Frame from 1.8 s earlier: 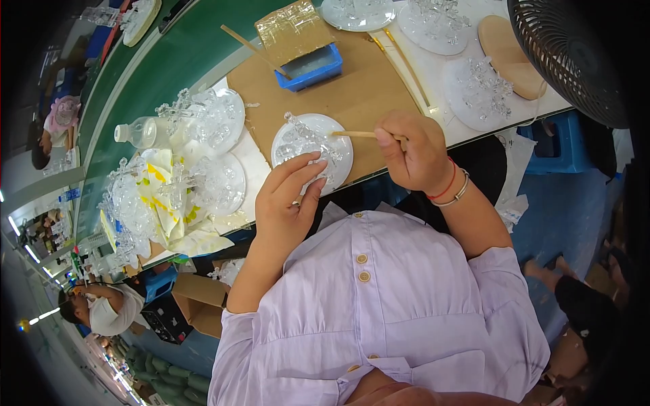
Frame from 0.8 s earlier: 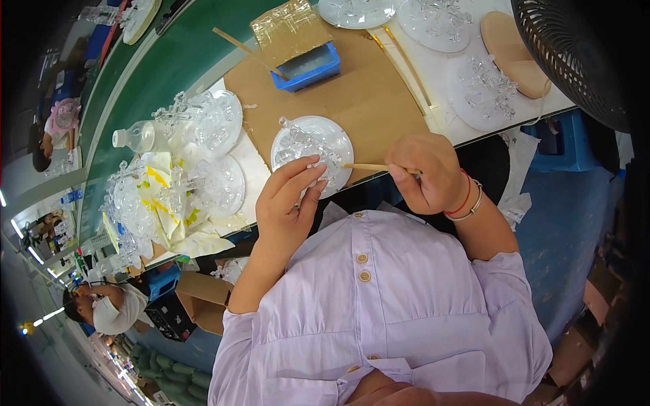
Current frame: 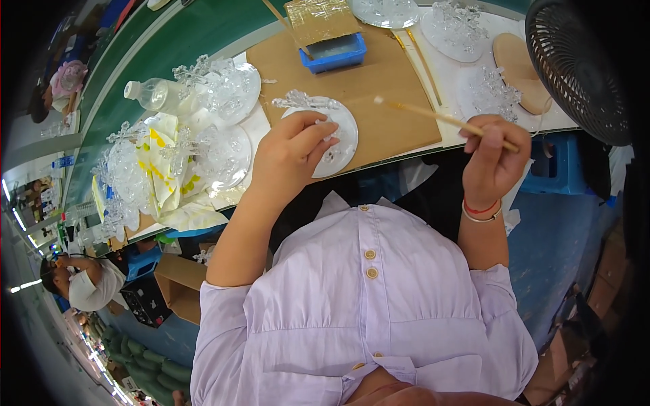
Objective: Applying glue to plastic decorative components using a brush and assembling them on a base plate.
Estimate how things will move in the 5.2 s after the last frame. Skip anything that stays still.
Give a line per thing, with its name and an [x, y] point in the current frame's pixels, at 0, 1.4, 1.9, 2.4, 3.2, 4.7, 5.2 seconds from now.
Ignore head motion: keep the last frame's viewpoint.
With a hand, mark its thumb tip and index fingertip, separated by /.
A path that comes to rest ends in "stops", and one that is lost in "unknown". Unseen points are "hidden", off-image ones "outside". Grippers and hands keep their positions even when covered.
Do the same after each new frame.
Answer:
wooden-handled glue brush: [445, 120] [368, 27] [400, 121] [383, 114] [385, 136] [470, 58] [484, 51]
clear ornament on round white base: [325, 132] [310, 122] [308, 123] [310, 123] [309, 118] outside outside
left hand: [333, 141]/[335, 129] [298, 163]/[294, 149] [298, 162]/[294, 148] [298, 163]/[295, 150] [288, 131]/[275, 103] outside outside
right hand: [490, 132]/[488, 126] [375, 14]/[384, 15] [430, 124]/[436, 117] [400, 115]/[405, 108] [402, 138]/[406, 135] [481, 134]/[501, 125] [491, 137]/[512, 127]

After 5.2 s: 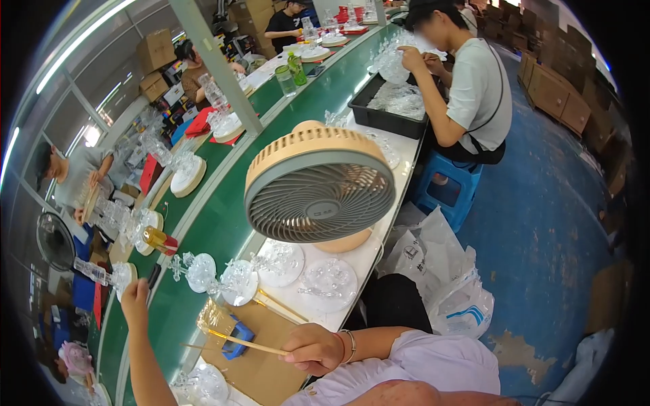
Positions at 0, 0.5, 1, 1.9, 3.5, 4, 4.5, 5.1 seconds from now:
wooden-handled glue brush: [247, 344] [256, 370] [253, 393] [260, 365] [277, 368] [275, 359] [254, 349] [232, 333]
clear ornament on round white base: [205, 387] [205, 387] [205, 387] [205, 387] [192, 372] [232, 405] [267, 386] [270, 382]
left hand: [142, 285]/[146, 289] outside outside outside [171, 377]/[166, 372] outside [241, 389]/[227, 385] [248, 397]/[239, 395]
right hand: [294, 362]/[287, 358] [295, 383]/[292, 381] [300, 402]/outside [305, 390]/[293, 378] [316, 379]/[309, 382] [317, 371]/[310, 375] [265, 346]/[262, 342] [229, 328]/[232, 325]

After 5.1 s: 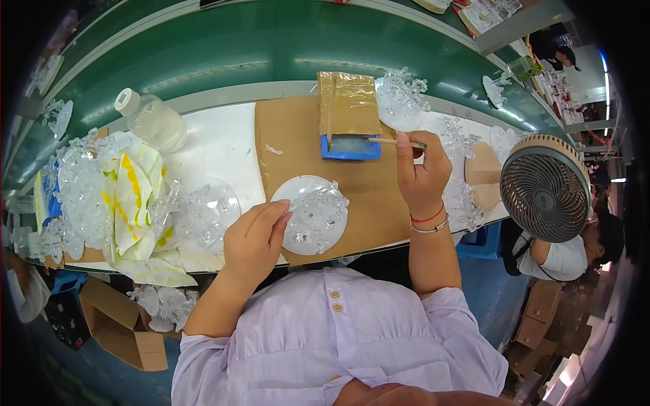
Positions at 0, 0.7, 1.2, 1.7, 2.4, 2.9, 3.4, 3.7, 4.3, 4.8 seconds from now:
wooden-handled glue brush: [392, 142] [397, 144] [389, 146] [391, 148] [436, 241] [383, 264] [367, 249] [365, 234] [373, 226] [381, 222]
clear ornament on round white base: [310, 213] [318, 208] [317, 207] [316, 208] [329, 207] stops
left hand: [286, 214]/[285, 204] [296, 209]/[294, 198] [289, 222]/[294, 211] [286, 223]/[291, 212] [303, 204]/[299, 197] [295, 205]/[294, 194] [292, 205]/[296, 197] [297, 204]/[302, 199] [299, 209]/[302, 200] [242, 106]/[233, 81]
right hand: [399, 136]/[407, 139] [407, 133]/[413, 140] [402, 143]/[406, 141] [403, 145]/[409, 143] [475, 268]/[474, 266] [395, 282]/[406, 282] [373, 270]/[388, 271] [370, 254]/[382, 257] [387, 232]/[395, 232] [393, 228]/[398, 225]

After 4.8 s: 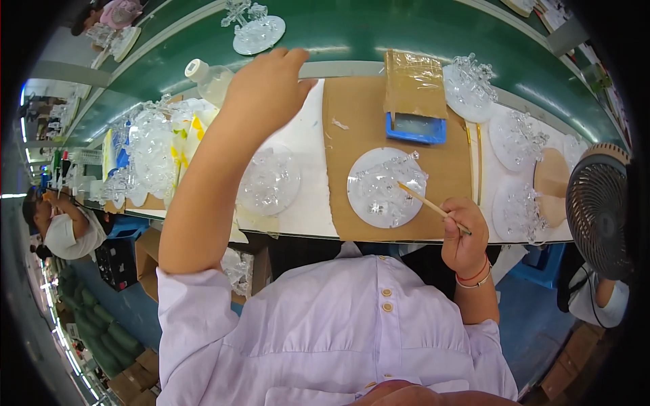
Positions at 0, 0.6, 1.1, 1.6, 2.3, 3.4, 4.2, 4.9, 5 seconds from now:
wooden-handled glue brush: [433, 207] [430, 206] [422, 203] [419, 220] [417, 216] [415, 218] [400, 217] [389, 205] [389, 209]
clear ornament on round white base: [257, 32] [273, 29] [305, 57] [302, 121] stops
left hand: [303, 79]/[294, 57] [241, 8]/[245, 5] [268, 10]/[257, 12] [268, 94]/[259, 78] [365, 191]/[368, 179] [365, 191]/[370, 178] stops
right hand: [445, 216]/[450, 213] [440, 223]/[448, 221] [434, 210]/[441, 206] [430, 229]/[438, 227] [433, 222]/[442, 218] [426, 221]/[433, 220] [404, 226]/[415, 224] [398, 203]/[404, 203] [398, 204]/[404, 205]

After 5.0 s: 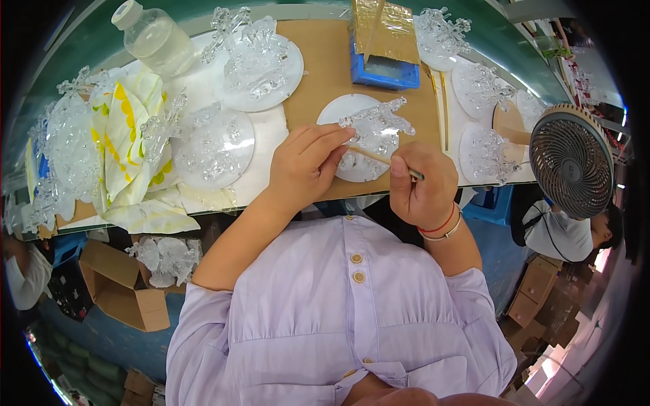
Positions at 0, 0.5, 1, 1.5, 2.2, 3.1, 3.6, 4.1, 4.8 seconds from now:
wooden-handled glue brush: [382, 161] [368, 175] [484, 154] [432, 72] [438, 73] [405, 187] [361, 171] [373, 126] [407, 132]
right hand: [391, 155]/[400, 156] [366, 201]/[384, 205] [533, 201]/[524, 194] [446, 63]/[450, 69] [457, 63]/[461, 71] [418, 205]/[428, 202] [356, 201]/[380, 207] [371, 132]/[390, 138] [405, 127]/[420, 127]

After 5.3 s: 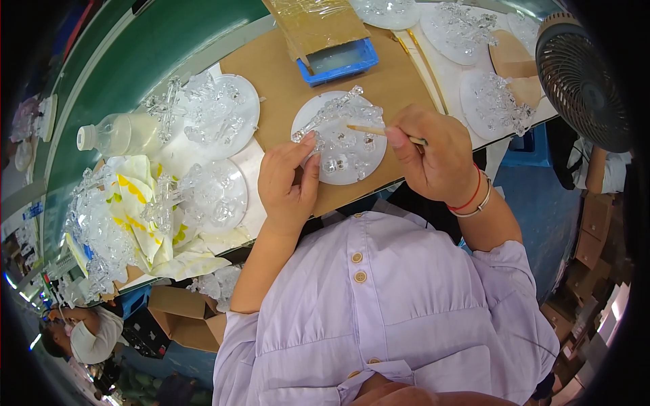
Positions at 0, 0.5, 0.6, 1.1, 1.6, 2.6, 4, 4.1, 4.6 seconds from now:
wooden-handled glue brush: [382, 132] [390, 136] [398, 129] [388, 131] [410, 117] [442, 125] [430, 122] [428, 121] [415, 108]
left hand: [315, 156]/[313, 142] [314, 155]/[312, 141] [313, 156]/[311, 142] [311, 157]/[308, 143] [310, 155]/[307, 141] [300, 157]/[295, 141] stops
right hand: [387, 131]/[399, 130] [396, 135]/[407, 132] [404, 126]/[414, 122] [393, 140]/[404, 132] [418, 116]/[427, 112] [450, 132]/[455, 128] [454, 119]/[456, 119] [450, 118]/[452, 118] [431, 105]/[433, 102]

